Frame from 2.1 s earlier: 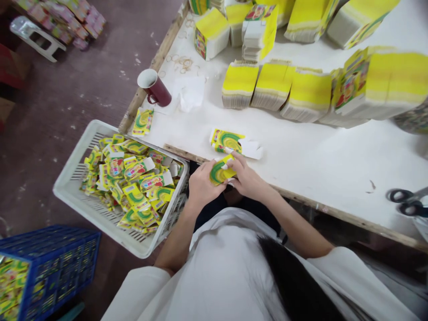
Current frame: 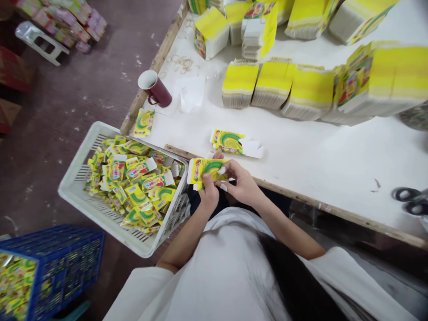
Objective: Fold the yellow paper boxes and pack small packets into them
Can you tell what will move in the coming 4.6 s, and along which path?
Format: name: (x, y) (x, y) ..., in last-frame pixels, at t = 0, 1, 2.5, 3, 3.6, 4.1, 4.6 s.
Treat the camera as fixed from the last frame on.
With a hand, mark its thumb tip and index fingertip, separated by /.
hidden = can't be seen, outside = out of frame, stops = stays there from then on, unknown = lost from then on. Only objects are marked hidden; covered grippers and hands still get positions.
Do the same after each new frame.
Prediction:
yellow paper box: (208, 171) (218, 170) (227, 172) (125, 168) hidden hidden hidden
yellow paper box: (231, 142) (231, 142) (231, 142) (231, 142) (204, 165) (215, 167) (220, 171)
left hand: (203, 170)/(223, 160) (228, 189)/(212, 155) (229, 181)/(223, 163) (140, 172)/(144, 165) (192, 167)/(205, 152) (207, 166)/(207, 162) (228, 186)/(215, 159)
right hand: (218, 184)/(224, 175) (232, 173)/(225, 173) (230, 183)/(227, 161) (237, 155)/(237, 145) (222, 173)/(227, 162) (221, 173)/(226, 168) (229, 174)/(223, 170)

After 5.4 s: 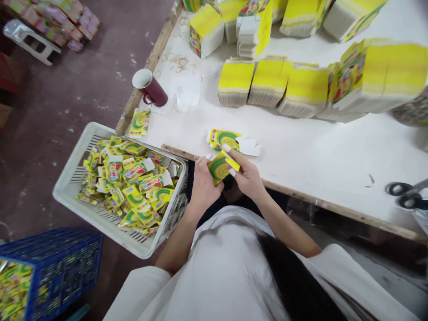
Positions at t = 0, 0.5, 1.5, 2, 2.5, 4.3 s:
yellow paper box: (227, 140) (227, 140) (227, 140) (205, 161) (215, 163) (231, 172)
left hand: (219, 180)/(211, 158) (220, 183)/(215, 163) (165, 168)/(171, 166) (190, 158)/(209, 151) (202, 156)/(207, 154) (231, 182)/(225, 159)
right hand: (227, 169)/(221, 151) (228, 183)/(223, 169) (236, 150)/(237, 147) (223, 172)/(225, 170) (220, 166)/(226, 164) (230, 164)/(224, 153)

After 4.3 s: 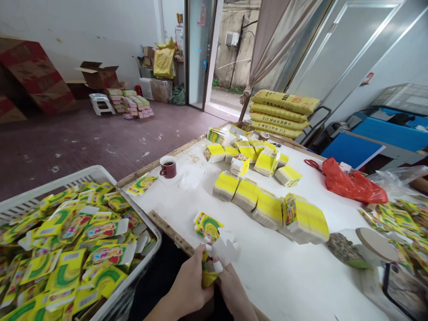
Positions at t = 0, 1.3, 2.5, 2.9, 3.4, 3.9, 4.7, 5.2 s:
yellow paper box: (211, 267) (106, 229) hidden hidden hidden hidden hidden hidden
yellow paper box: (209, 227) (209, 227) (186, 251) (204, 253) (202, 261) (212, 266) (205, 256) hidden
left hand: (207, 283)/(209, 249) (103, 243)/(119, 224) (178, 239)/(189, 239) (200, 247)/(198, 239) (204, 284)/(204, 244) (207, 286)/(211, 255) (205, 274)/(203, 248) (139, 247)/(144, 226)
right hand: (213, 256)/(208, 241) (218, 247)/(221, 236) (191, 276)/(198, 271) (212, 256)/(213, 252) (211, 264)/(206, 255) (210, 260)/(207, 239) (208, 269)/(207, 254) (220, 243)/(222, 235)

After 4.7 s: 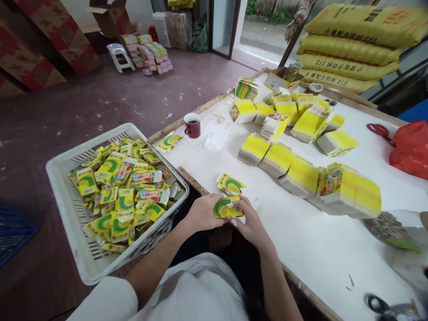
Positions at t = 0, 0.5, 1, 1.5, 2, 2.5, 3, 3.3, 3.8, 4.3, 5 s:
yellow paper box: (231, 185) (231, 185) (236, 187) (214, 209) (211, 213) (227, 217) (228, 225) (226, 217) (219, 215) (147, 165) hidden
left hand: (227, 220)/(226, 201) (172, 192)/(174, 176) (211, 197)/(206, 188) (215, 199)/(215, 193) (232, 225)/(223, 184) (237, 230)/(233, 200) (233, 234)/(236, 212) (233, 235)/(232, 205) (226, 229)/(223, 208) (159, 173)/(163, 168) (213, 195)/(212, 193)
right hand: (230, 217)/(229, 206) (241, 200)/(243, 194) (239, 198)/(245, 197) (216, 221)/(226, 207) (241, 214)/(236, 214) (240, 210)/(229, 202) (235, 212)/(229, 203) (229, 218)/(231, 199) (235, 220)/(227, 213) (240, 203)/(243, 191) (239, 199)/(243, 199)

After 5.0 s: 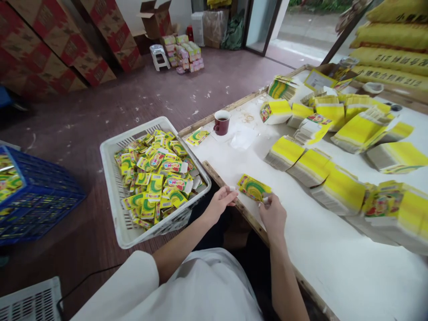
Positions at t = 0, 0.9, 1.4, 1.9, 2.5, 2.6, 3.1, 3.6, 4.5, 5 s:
yellow paper box: (255, 188) (253, 204) (252, 210) (260, 219) (250, 211) (251, 212) (223, 178) hidden hidden hidden
yellow paper box: hidden (255, 186) (255, 186) (255, 186) (255, 186) (255, 186) (255, 186) (255, 186) (238, 196) (243, 199)
left hand: (237, 191)/(235, 190) (257, 203)/(249, 193) (254, 231)/(255, 198) (260, 236)/(260, 211) (247, 225)/(247, 204) (247, 226)/(248, 205) (228, 187)/(219, 173) (221, 176)/(215, 171) (236, 189)/(252, 190) (248, 198)/(244, 195)
right hand: (262, 201)/(266, 202) (256, 211)/(258, 207) (260, 214)/(258, 207) (263, 212)/(264, 197) (256, 220)/(250, 210) (255, 223)/(250, 212) (268, 216)/(278, 196) (263, 200)/(267, 195) (243, 213)/(246, 215) (242, 214)/(252, 207)

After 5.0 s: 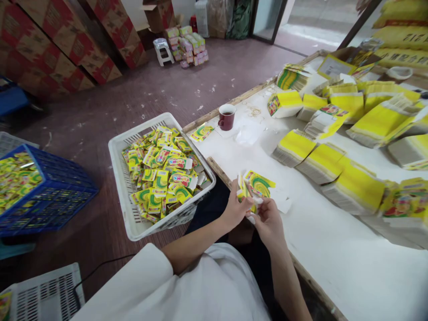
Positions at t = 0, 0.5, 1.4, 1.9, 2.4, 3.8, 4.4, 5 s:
yellow paper box: (247, 196) (254, 203) (264, 215) (266, 218) (260, 208) hidden hidden hidden
yellow paper box: (261, 184) (261, 184) (261, 184) (261, 184) (261, 184) (261, 184) (263, 185) (246, 195)
left hand: (253, 195)/(249, 191) (255, 193)/(252, 194) (268, 235)/(265, 201) (265, 231)/(269, 207) (253, 220)/(255, 199) (234, 196)/(235, 192) (246, 196)/(243, 191) (239, 187)/(245, 193)
right hand: (247, 211)/(257, 204) (260, 207)/(260, 204) (277, 202)/(286, 196) (280, 204)/(275, 197) (267, 215)/(263, 198) (274, 200)/(276, 195) (268, 198)/(274, 197) (240, 216)/(248, 211)

